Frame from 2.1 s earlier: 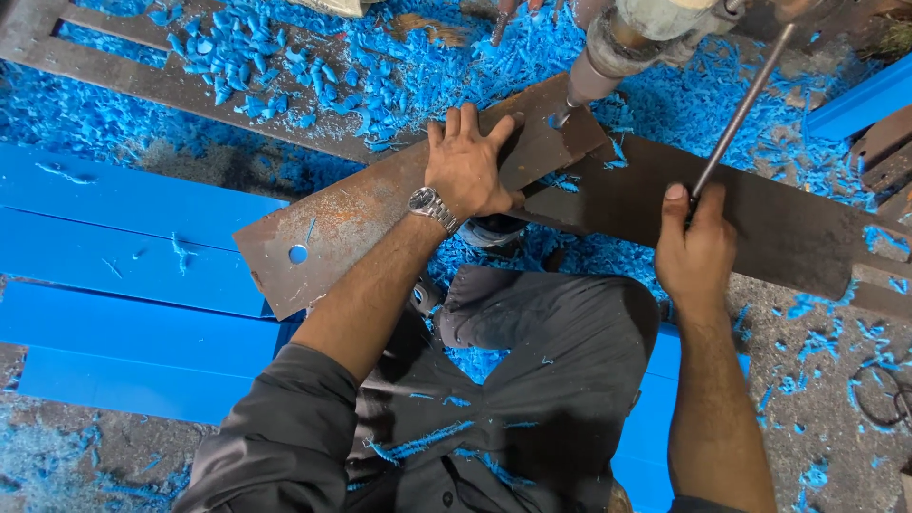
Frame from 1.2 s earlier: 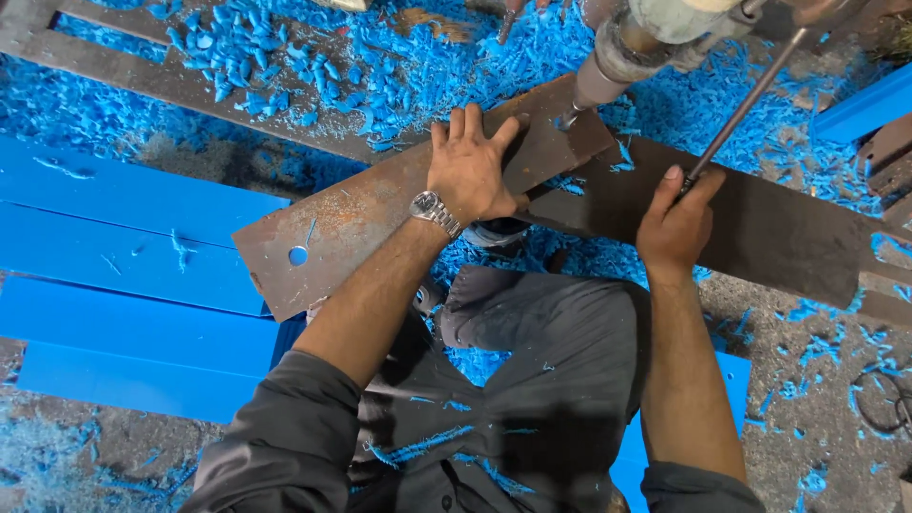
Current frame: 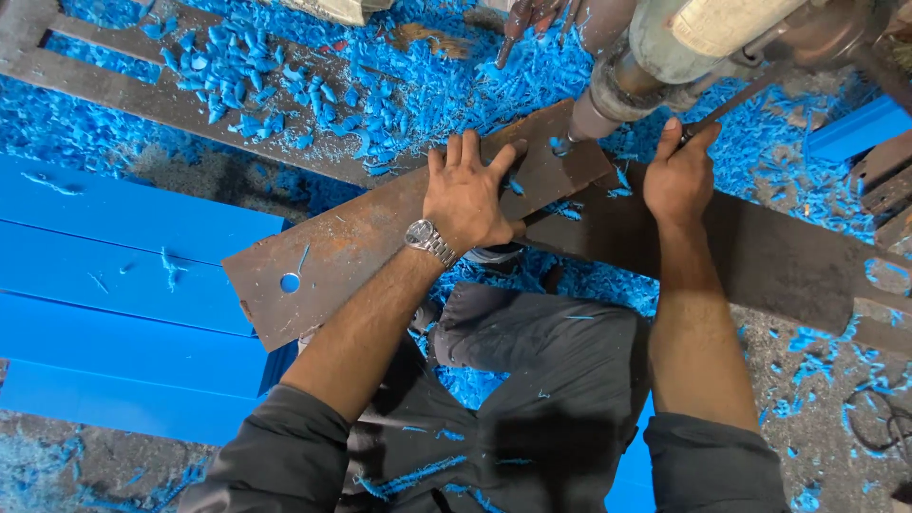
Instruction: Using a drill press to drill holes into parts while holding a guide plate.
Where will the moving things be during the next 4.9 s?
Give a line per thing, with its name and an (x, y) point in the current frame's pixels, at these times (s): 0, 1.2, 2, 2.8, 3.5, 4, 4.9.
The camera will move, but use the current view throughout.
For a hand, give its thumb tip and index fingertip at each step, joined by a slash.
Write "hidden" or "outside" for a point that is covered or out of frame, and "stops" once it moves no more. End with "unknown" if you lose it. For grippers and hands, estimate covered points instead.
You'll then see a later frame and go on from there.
drill press feed handle: (777, 71) (829, 65) (821, 54) (808, 58) stops
right hand: (674, 119)/(721, 118) (709, 83)/(732, 73) (790, 101)/(787, 146) (776, 122)/(764, 147) (768, 113)/(749, 134) (761, 107)/(747, 116) (745, 89)/(733, 114)

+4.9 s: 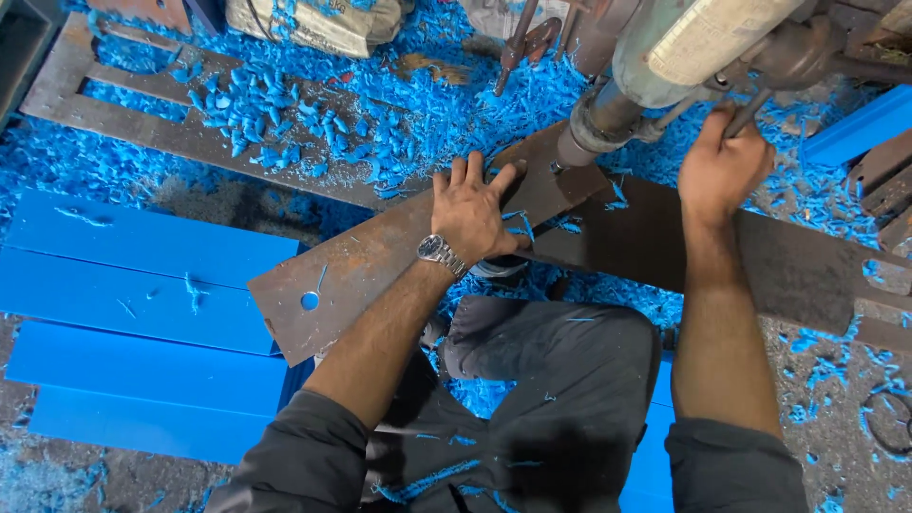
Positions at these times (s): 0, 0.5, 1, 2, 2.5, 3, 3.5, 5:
rusty metal guide plate: (412, 237) (410, 233) (406, 243) (377, 353) (539, 314) (596, 400) (413, 325) (390, 298)
blue plastic plank: hidden hidden hidden (375, 320) (609, 220) hidden hidden hidden
drill press feed handle: (781, 78) hidden hidden (711, 183) (711, 183) (711, 183) (711, 183) (845, 150)
left hand: (526, 246)/(516, 164) (522, 242)/(513, 159) (517, 250)/(513, 168) (495, 386)/(519, 366) (503, 431)/(497, 398) (490, 452)/(529, 408) (384, 390)/(409, 323) (483, 315)/(492, 230)

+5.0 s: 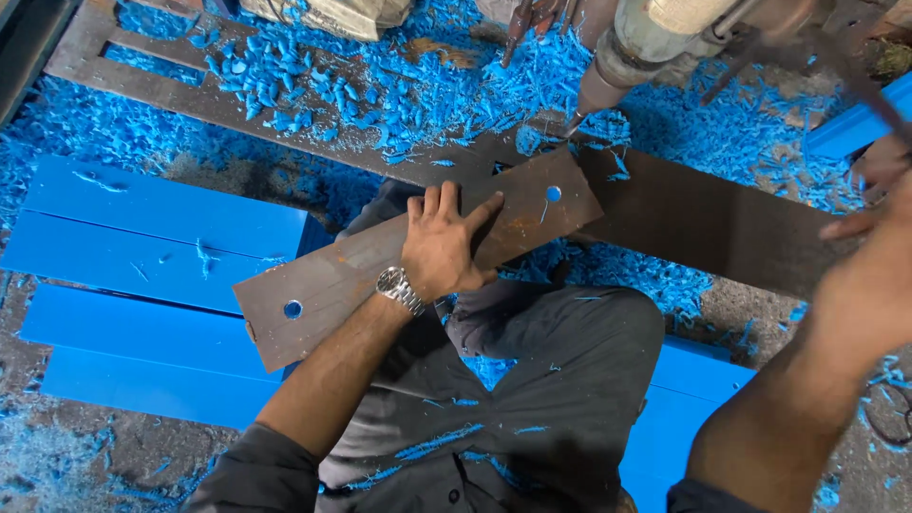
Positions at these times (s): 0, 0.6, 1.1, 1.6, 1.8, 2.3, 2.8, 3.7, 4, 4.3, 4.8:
rusty metal guide plate: (399, 258) (421, 207) (419, 204) (408, 199) (412, 202) (418, 214) (416, 212) (419, 209) stops
drill press feed handle: (844, 71) (827, 56) (807, 79) (805, 76) (797, 79) (792, 79) (788, 84) (762, 93) (765, 92) (761, 90) (756, 91)
left hand: (488, 280)/(501, 195) (515, 222)/(516, 137) (514, 222)/(514, 137) (502, 206)/(495, 126) (507, 212)/(499, 130) (515, 232)/(515, 148) (511, 225)/(508, 141) (524, 215)/(509, 136) stops
right hand: (872, 211)/(859, 197) (889, 202)/(834, 223) (811, 201)/(821, 174) (802, 193)/(806, 170) (783, 200)/(784, 177) (769, 206)/(764, 187) (750, 207)/(741, 190) (698, 211)/(693, 203) (692, 209)/(693, 204) (697, 204)/(697, 203) (677, 195)/(687, 209)

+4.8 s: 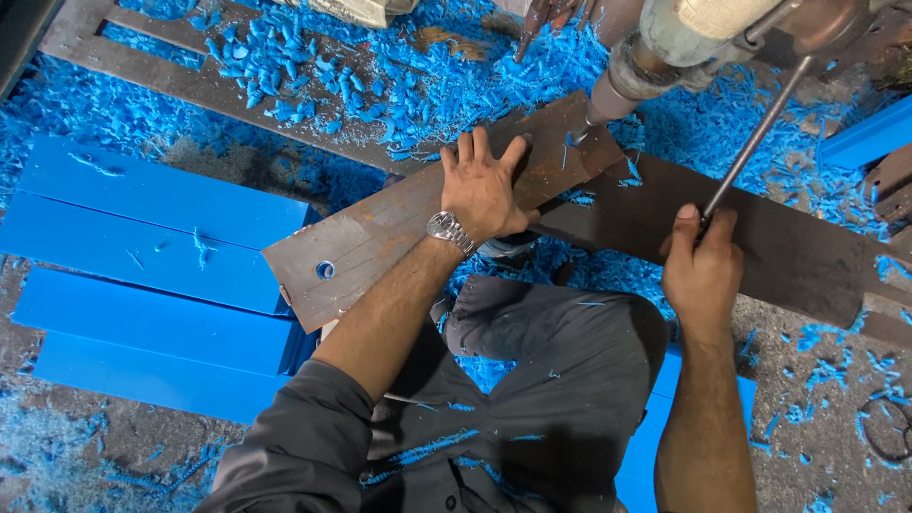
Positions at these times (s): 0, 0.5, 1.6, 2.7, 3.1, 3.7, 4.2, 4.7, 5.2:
drill press feed handle: (779, 107) (777, 103) (770, 90) (801, 49) (823, 48) (822, 86) (819, 63) (803, 59) (800, 59)
left hand: (534, 219)/(522, 138) (533, 219)/(521, 136) (536, 217)/(525, 134) (535, 210)/(522, 126) (534, 206)/(523, 120) (531, 206)/(521, 118) (534, 205)/(522, 119) (529, 216)/(515, 137) (530, 217)/(514, 136)
right hand: (687, 206)/(697, 221) (682, 198)/(703, 200) (677, 154)/(703, 155) (690, 93)/(741, 88) (689, 77)/(720, 63) (710, 29)/(726, 16) (757, 52)/(765, 48) (769, 81)/(751, 123) (766, 110)/(761, 142)

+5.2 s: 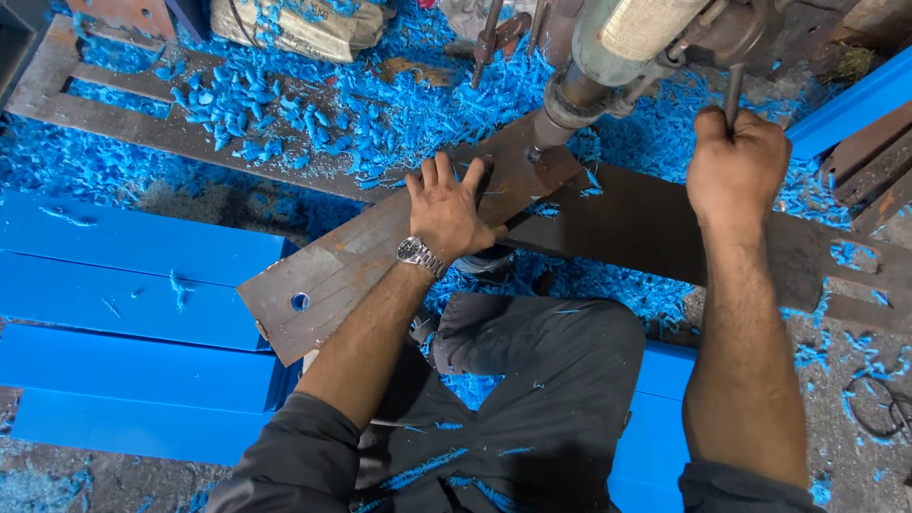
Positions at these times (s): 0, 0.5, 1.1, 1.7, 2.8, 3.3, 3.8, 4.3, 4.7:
rusty metal guide plate: (396, 234) (397, 231) (396, 233) (399, 233) (399, 236) (393, 240) (395, 251) (359, 364) (481, 425)
drill press feed handle: (737, 68) (735, 65) (726, 60) (727, 57) (747, 43) (734, 45) (742, 60) (641, 237) (641, 237)
left hand: (503, 234)/(480, 158) (502, 235)/(481, 158) (503, 234)/(483, 156) (505, 235)/(485, 155) (502, 234)/(482, 156) (501, 238)/(480, 160) (499, 253)/(479, 175) (458, 393)/(466, 309) (478, 481)/(508, 411)
right hand: (712, 117)/(712, 147) (709, 116)/(704, 141) (705, 110)/(696, 135) (702, 96)/(691, 117) (701, 56)/(697, 69) (844, 127)/(845, 136) outside (630, 312)/(624, 301) (593, 490)/(611, 426)

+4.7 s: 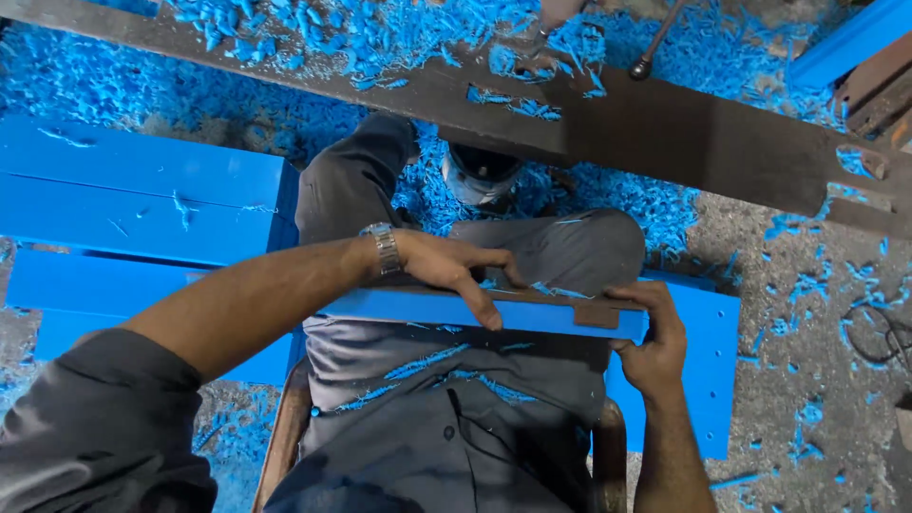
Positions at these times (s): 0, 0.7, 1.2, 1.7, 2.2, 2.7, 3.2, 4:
rusty metal guide plate: (492, 289) (407, 217) (415, 321) (405, 331) (391, 332) (394, 328) stops
blue plastic plank: (456, 311) (406, 262) (515, 364) hidden hidden hidden hidden hidden
left hand: (491, 324)/(518, 282) (517, 314)/(492, 247) (494, 366)/(510, 321) (468, 340)/(462, 322) (494, 392)/(509, 315) (501, 421)/(503, 372) (503, 423)/(510, 369) (484, 420)/(503, 355)
right hand: (602, 338)/(618, 287) (608, 298)/(606, 288) (603, 359)/(606, 318) (605, 369)/(595, 329) (566, 341)/(571, 305) (483, 370)/(486, 344) (489, 359)/(494, 348) (508, 342)/(514, 336)

